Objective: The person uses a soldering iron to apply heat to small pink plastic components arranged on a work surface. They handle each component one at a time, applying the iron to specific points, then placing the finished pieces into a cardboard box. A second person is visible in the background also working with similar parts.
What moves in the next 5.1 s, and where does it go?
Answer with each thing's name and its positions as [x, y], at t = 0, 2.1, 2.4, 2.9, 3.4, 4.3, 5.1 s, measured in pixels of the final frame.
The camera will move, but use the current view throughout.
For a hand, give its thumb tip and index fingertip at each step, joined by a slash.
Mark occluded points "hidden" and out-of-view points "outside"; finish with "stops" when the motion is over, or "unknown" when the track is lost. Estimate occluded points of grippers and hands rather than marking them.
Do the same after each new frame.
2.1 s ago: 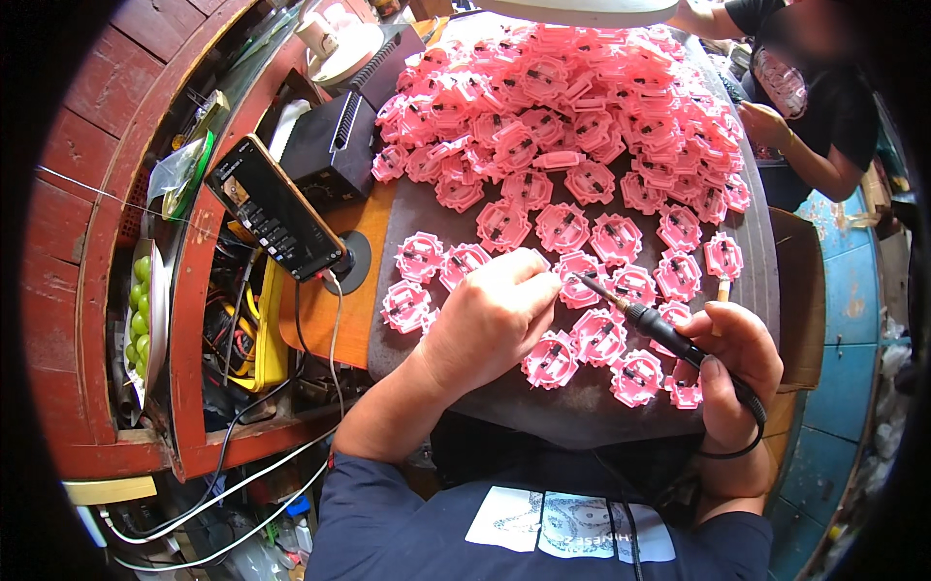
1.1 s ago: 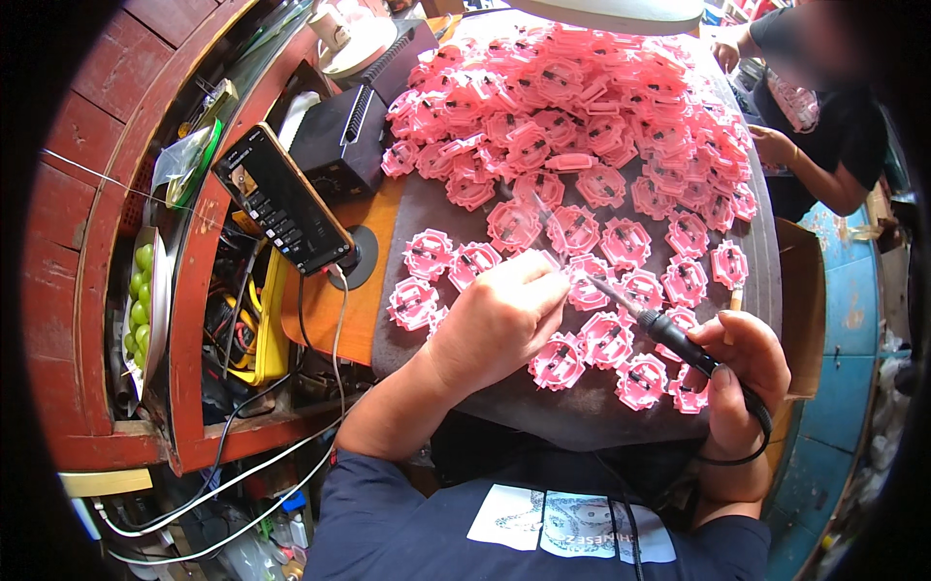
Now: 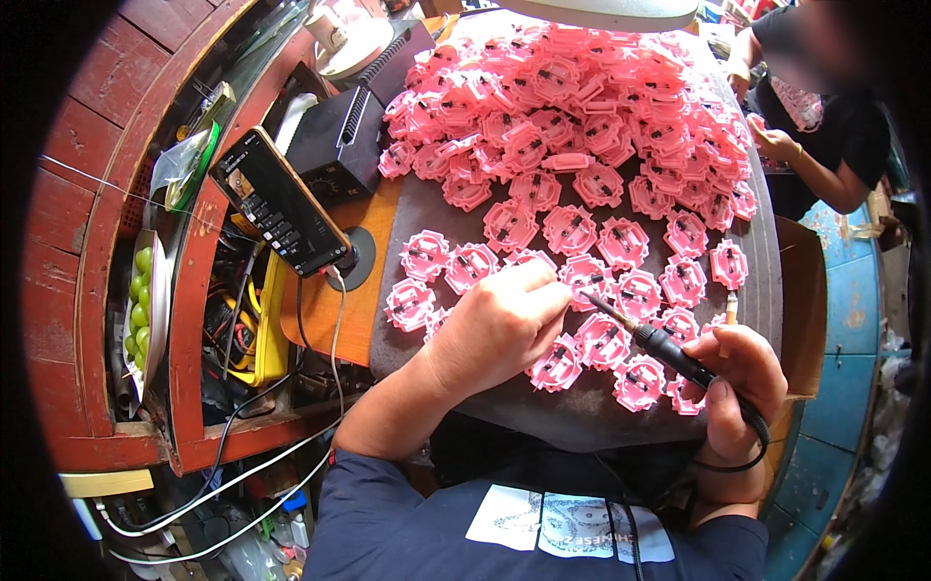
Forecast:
black soldering iron: [663, 349] [715, 282] [728, 308] [713, 349] [710, 350] [707, 349] [702, 350]
lit cigarette: [732, 309] hidden [780, 289] [772, 330] [769, 327] [766, 326] [761, 325]
thin solder wire: [575, 292] hidden [624, 290] [625, 290] [627, 291] [616, 289] [617, 288]
right hand: [712, 389]/[718, 328] [755, 299]/[764, 259] [762, 334]/[774, 292] [752, 387]/[761, 340] [749, 389]/[757, 343] [743, 392]/[754, 340] [736, 392]/[746, 340]

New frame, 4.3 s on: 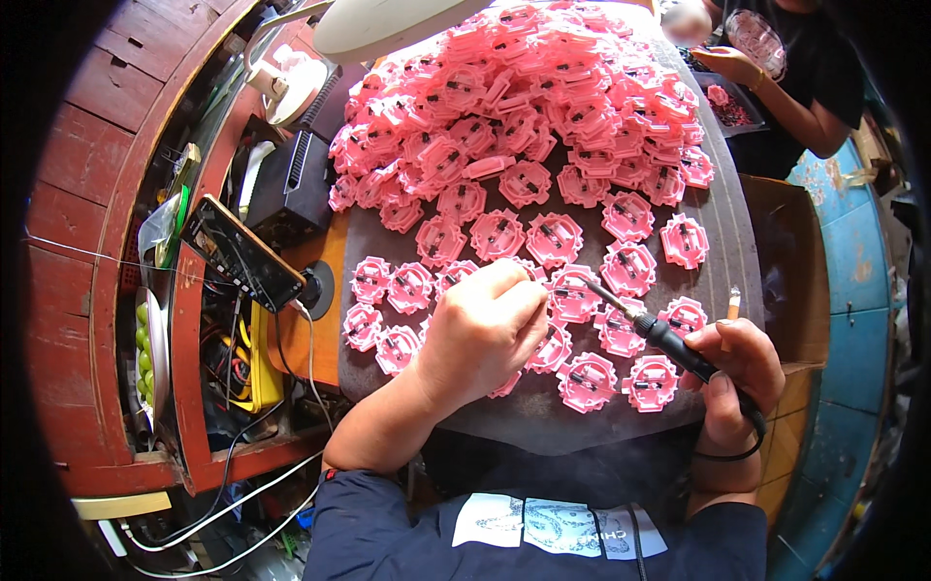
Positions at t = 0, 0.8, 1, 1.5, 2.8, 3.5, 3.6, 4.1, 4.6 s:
black soldering iron: [665, 338] [657, 341] [655, 339] [655, 339] [668, 353] [675, 344] [676, 338] [680, 386] [581, 469]
lit cigarette: [733, 305] [725, 305] [725, 304] [726, 304] [734, 316] [744, 309] [745, 309] [772, 386] [663, 497]
thin solder wire: [554, 288] [557, 286] [557, 284] [560, 281] [569, 298] [565, 288] [560, 282] [564, 403] hidden
left hand: [536, 308]/[543, 295] [541, 306]/[546, 294] [545, 305]/[547, 292] [545, 306]/[547, 293] [554, 322]/[563, 305] [548, 311]/[559, 294] [541, 306]/[556, 285] [529, 424]/[559, 398] [564, 450]/[597, 452]
right hand: [712, 382]/[720, 322] [703, 383]/[708, 325] [702, 383]/[709, 325] [703, 383]/[710, 326] [717, 393]/[722, 338] [726, 384]/[733, 328] [725, 382]/[735, 325] [692, 445]/[737, 397] [583, 510]/[616, 513]

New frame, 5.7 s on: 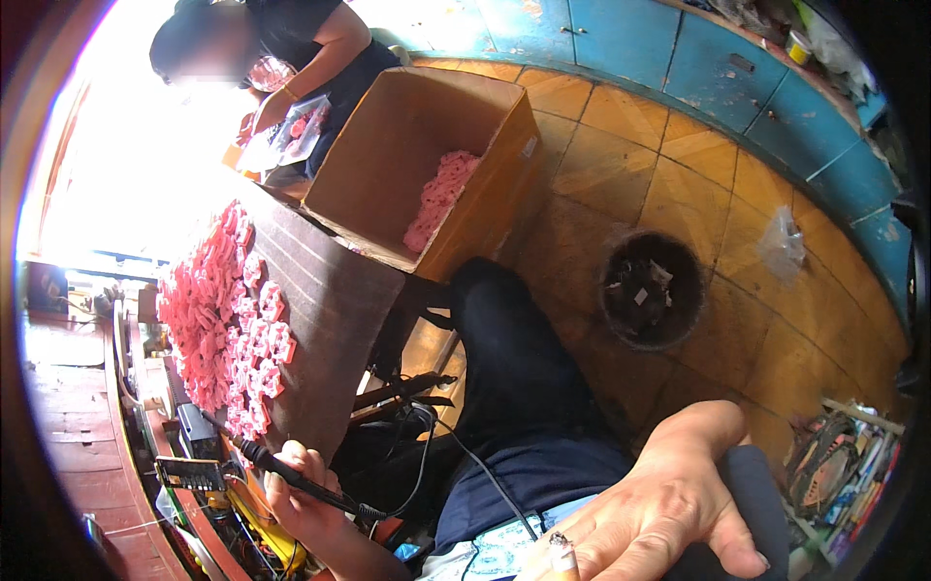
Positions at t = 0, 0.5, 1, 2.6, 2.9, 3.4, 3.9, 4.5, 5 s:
black soldering iron: [282, 469] [291, 463] [298, 445] [321, 425] [321, 432] [358, 397] [278, 356] [285, 385] [305, 379]
lit cigarette: [563, 556] [577, 531] [620, 319] hidden hidden hidden hidden hidden hidden
thin solder wire: hidden hidden hidden hidden hidden hidden [307, 399] [306, 419] [318, 426]
left hand: [267, 474]/[296, 468] [280, 469]/[309, 462] [292, 453]/[320, 453] [323, 437]/[346, 433] [323, 443]/[347, 435] [349, 409]/[379, 401] [330, 433]/[318, 413] [324, 434]/[298, 427] [328, 443]/[310, 436]
right hand: [725, 574]/outside [744, 556]/outside [711, 399]/[623, 338] [636, 298]/[647, 301] [639, 295]/[649, 295] [492, 367]/[473, 336] [315, 411]/[289, 371] [313, 419]/[290, 404] [328, 406]/[303, 397]

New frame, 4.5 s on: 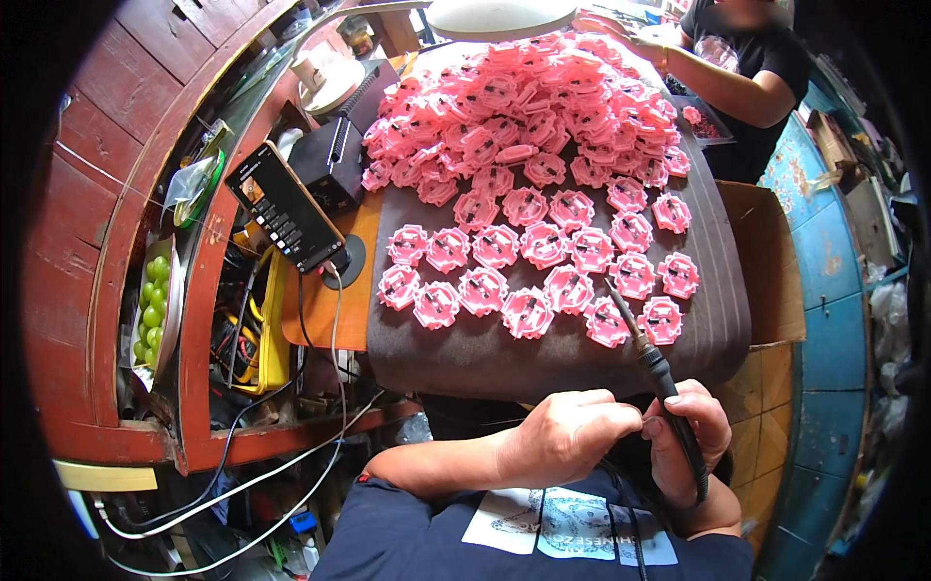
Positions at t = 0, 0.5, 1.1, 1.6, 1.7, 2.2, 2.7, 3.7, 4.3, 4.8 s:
black soldering iron: [659, 375] [672, 389] [707, 397] [679, 388] [678, 387] [674, 384] stops
thin solder wire: [644, 420] [632, 426] [583, 330] [588, 334] [590, 334] [589, 332] [590, 333] [582, 330] stops
left hand: [619, 431]/[635, 420] [601, 433]/[610, 423] [562, 341]/[579, 327] [561, 350]/[583, 335] [562, 350]/[584, 334] [565, 349]/[582, 334] [563, 350]/[583, 334] [559, 348]/[578, 332] stops
right hand: [643, 422]/[665, 406] [656, 423]/[675, 412] [734, 443]/[729, 398] [676, 430]/[693, 399] [674, 428]/[690, 397] [671, 424]/[686, 395] [670, 424]/[684, 395] [661, 421]/[674, 390] [662, 418]/[676, 388] [666, 420]/[681, 388]

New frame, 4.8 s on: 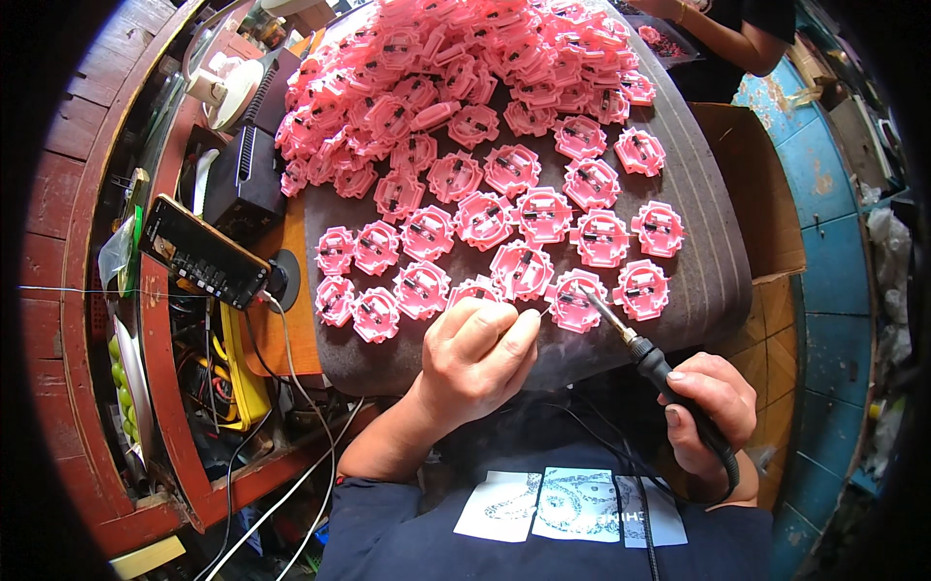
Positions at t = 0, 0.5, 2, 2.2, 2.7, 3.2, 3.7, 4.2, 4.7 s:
black soldering iron: [658, 367] [653, 368] [657, 383] [655, 382] [658, 380] [689, 363] [694, 324] [679, 306] [676, 306]
thin solder wire: [545, 311] [552, 306] [559, 329] [560, 328] [564, 333] [553, 347] [596, 266] [589, 252] [592, 251]
left hand: [523, 332]/[538, 315] [525, 328]/[544, 311] [534, 351]/[555, 334] [535, 350]/[556, 334] [533, 357]/[555, 343] [518, 362]/[537, 354] [569, 293]/[590, 273] [566, 281]/[583, 260] [567, 280]/[587, 259]
right hand: [657, 411]/[672, 378] [651, 408]/[663, 379] [658, 420]/[671, 395] [657, 419]/[669, 394] [661, 421]/[672, 393] [690, 412]/[704, 375] [694, 373]/[710, 336] [680, 352]/[694, 313] [680, 352]/[693, 314]

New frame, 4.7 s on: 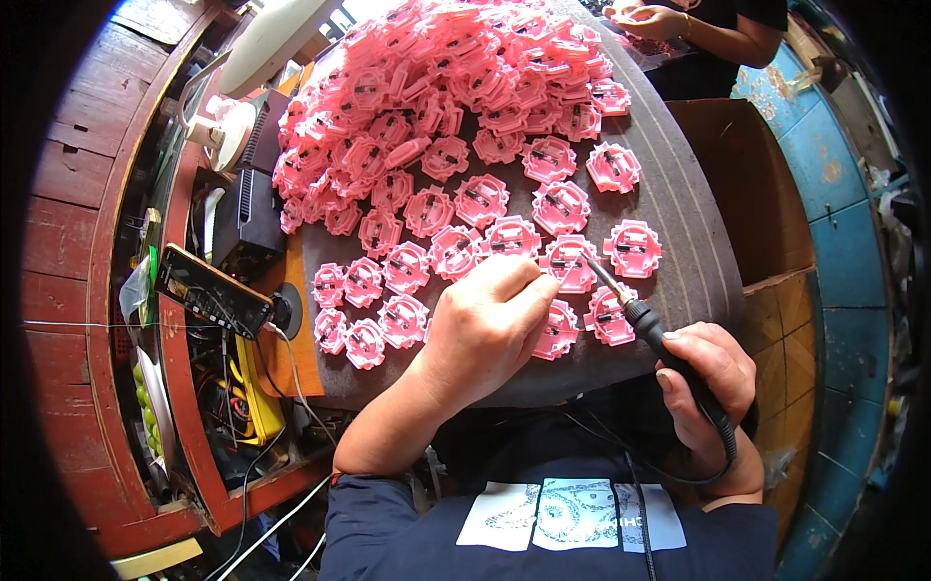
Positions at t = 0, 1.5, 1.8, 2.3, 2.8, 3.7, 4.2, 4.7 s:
black soldering iron: [650, 330] hidden [637, 328] [637, 330] [642, 331] [648, 343] [647, 343] [671, 320]

